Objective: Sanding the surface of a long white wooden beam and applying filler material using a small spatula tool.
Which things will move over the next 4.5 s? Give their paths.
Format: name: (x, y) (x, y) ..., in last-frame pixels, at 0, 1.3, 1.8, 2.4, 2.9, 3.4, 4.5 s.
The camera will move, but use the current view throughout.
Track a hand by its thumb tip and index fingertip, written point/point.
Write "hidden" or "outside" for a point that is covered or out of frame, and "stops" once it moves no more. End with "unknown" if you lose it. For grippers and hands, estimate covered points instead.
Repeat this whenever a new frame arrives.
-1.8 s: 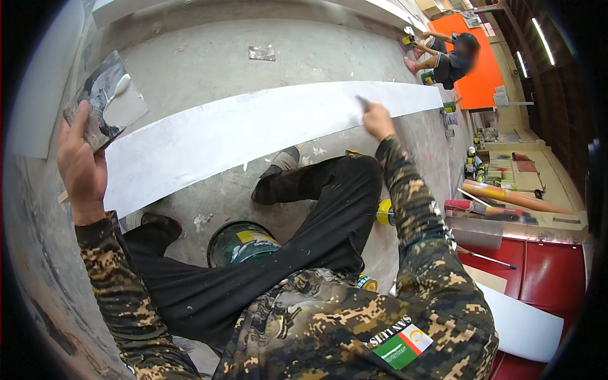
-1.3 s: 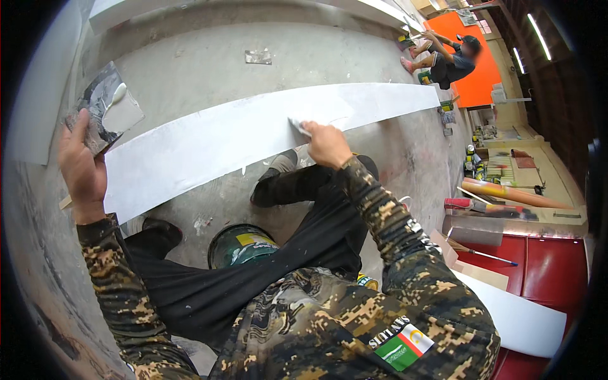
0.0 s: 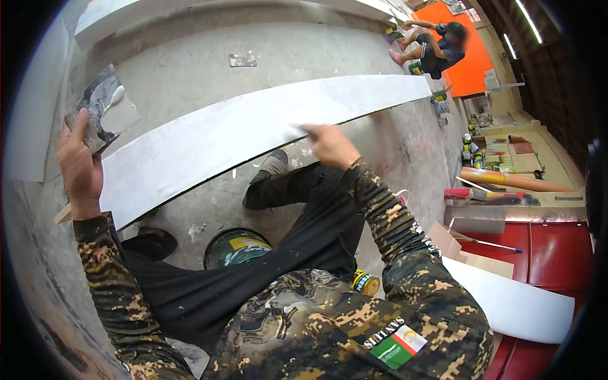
wide putty-stained metal scraper plate: (103, 108) (141, 105) (172, 113) (109, 104) (110, 108) stops
small metal putty spatula: (300, 129) (270, 141) (197, 121) (337, 86) (310, 96) (317, 91) (353, 91)
left hand: (75, 121)/(83, 106) (125, 101)/(130, 92) (157, 106)/(165, 98) (94, 120)/(88, 106) (87, 116)/(92, 105) (91, 115)/(96, 104) (89, 121)/(95, 108)
right hand: (314, 139)/(303, 128) (283, 144)/(271, 136) (225, 131)/(198, 107) (342, 95)/(335, 89) (327, 98)/(321, 90) (326, 96)/(324, 94) (356, 97)/(356, 98)

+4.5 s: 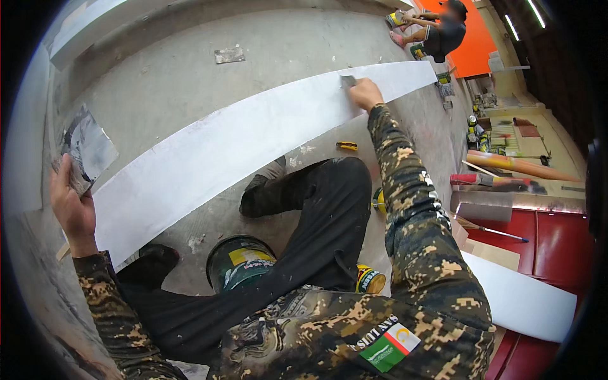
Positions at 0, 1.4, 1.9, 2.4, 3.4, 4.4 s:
wide putty-stained metal scraper plate: (85, 148) (84, 155) (92, 145) (89, 147) (83, 161) (87, 150)
small metal putty spatula: (348, 83) (327, 108) (362, 82) (378, 99) (322, 84) (354, 75)
left hand: (63, 169)/(67, 152) (64, 171)/(68, 151) (69, 164)/(73, 146) (76, 173)/(69, 153) (73, 183)/(66, 164) (65, 169)/(66, 152)
right hand: (352, 90)/(352, 90) (343, 116)/(333, 104) (362, 96)/(362, 83) (378, 103)/(377, 101) (337, 90)/(330, 81) (355, 83)/(352, 77)

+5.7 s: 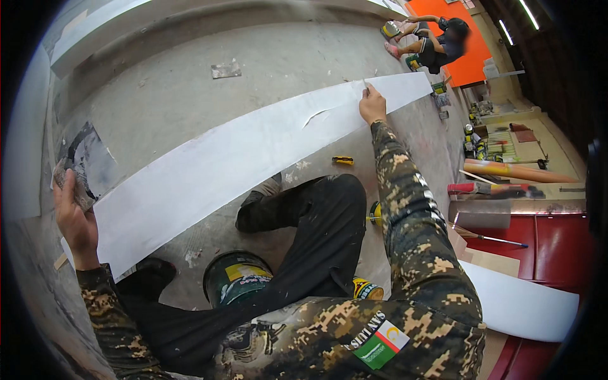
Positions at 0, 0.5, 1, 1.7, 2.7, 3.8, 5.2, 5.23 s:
small metal putty spatula: (366, 85) (376, 102) (301, 116) (345, 119) (297, 148) (327, 127) stops
right hand: (362, 91)/(361, 82) (376, 105)/(376, 105) (316, 125)/(308, 117) (353, 125)/(352, 116) (323, 150)/(309, 139) (343, 134)/(335, 126) (341, 128)/(336, 120) (337, 132)/(330, 123)

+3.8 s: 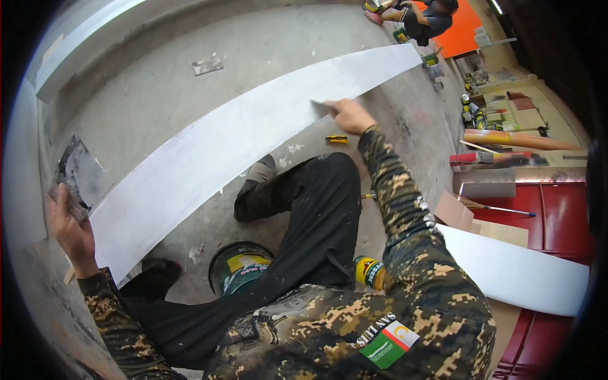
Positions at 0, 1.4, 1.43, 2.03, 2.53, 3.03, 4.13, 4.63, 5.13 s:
wide putty-stained metal scraper plate: (81, 177) (85, 171) (88, 169) (173, 213) (146, 224) (122, 229) (40, 276) (34, 267) (32, 268)
small metal putty spatula: (320, 106) (320, 103) (317, 105) (183, 255) (207, 225) (155, 223) (100, 250) (96, 247) (104, 250)
left hand: (61, 195)/(60, 177) (67, 190)/(65, 171) (63, 188)/(65, 169) (160, 212)/(169, 200) (128, 223)/(132, 205) (110, 229)/(103, 216) unknown
right hand: (337, 112)/(328, 105) (334, 105)/(328, 98) (330, 110)/(322, 102) (198, 255)/(169, 242) (226, 224)/(194, 214) (181, 216)/(142, 216) (112, 242)/(102, 259) (104, 235)/(98, 257) (113, 240)/(105, 254)

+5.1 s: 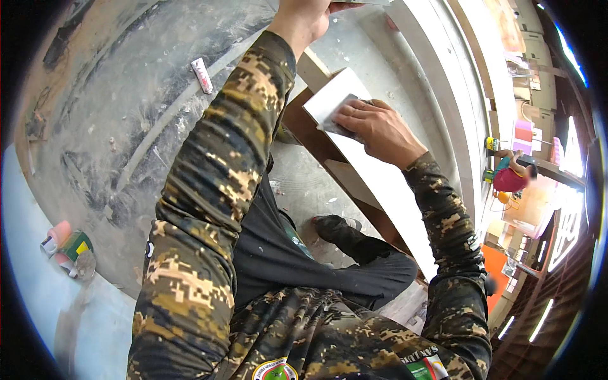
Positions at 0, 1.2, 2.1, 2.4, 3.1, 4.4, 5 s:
small metal putty spatula: (340, 115) (341, 107) (332, 137) (374, 154) (324, 113) (367, 172) (334, 114)
right hand: (354, 133)/(337, 115) (351, 124)/(336, 104) (351, 138)/(331, 128) (375, 170)/(364, 157) (338, 129)/(322, 113) (370, 187)/(359, 173) (338, 123)/(326, 113)

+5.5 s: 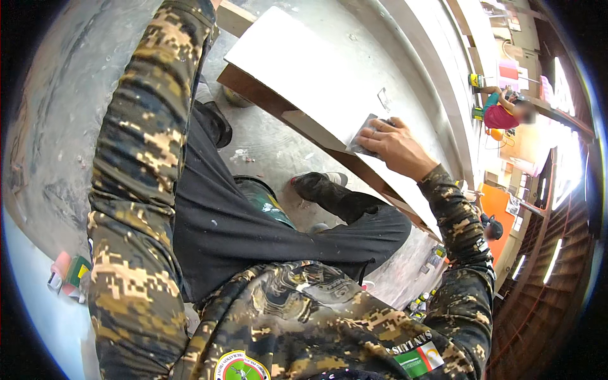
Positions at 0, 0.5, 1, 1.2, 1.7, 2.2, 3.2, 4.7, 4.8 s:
wide putty-stained metal scraper plate: hidden hidden hidden hidden outside (367, 66) outside outside outside
small metal putty spatula: (367, 136) (347, 134) (252, 44) (279, 74) (361, 151) (405, 101) (341, 48) (286, 16) (282, 16)
left hand: outside outside outside outside outside (361, 46)/(363, 49) outside outside outside
right hand: (378, 148)/(356, 136) (360, 147)/(342, 132) (264, 45)/(243, 40) (298, 79)/(272, 71) (376, 148)/(358, 137) (403, 117)/(417, 85) (359, 66)/(337, 36) (311, 21)/(281, 13) (307, 22)/(278, 13)

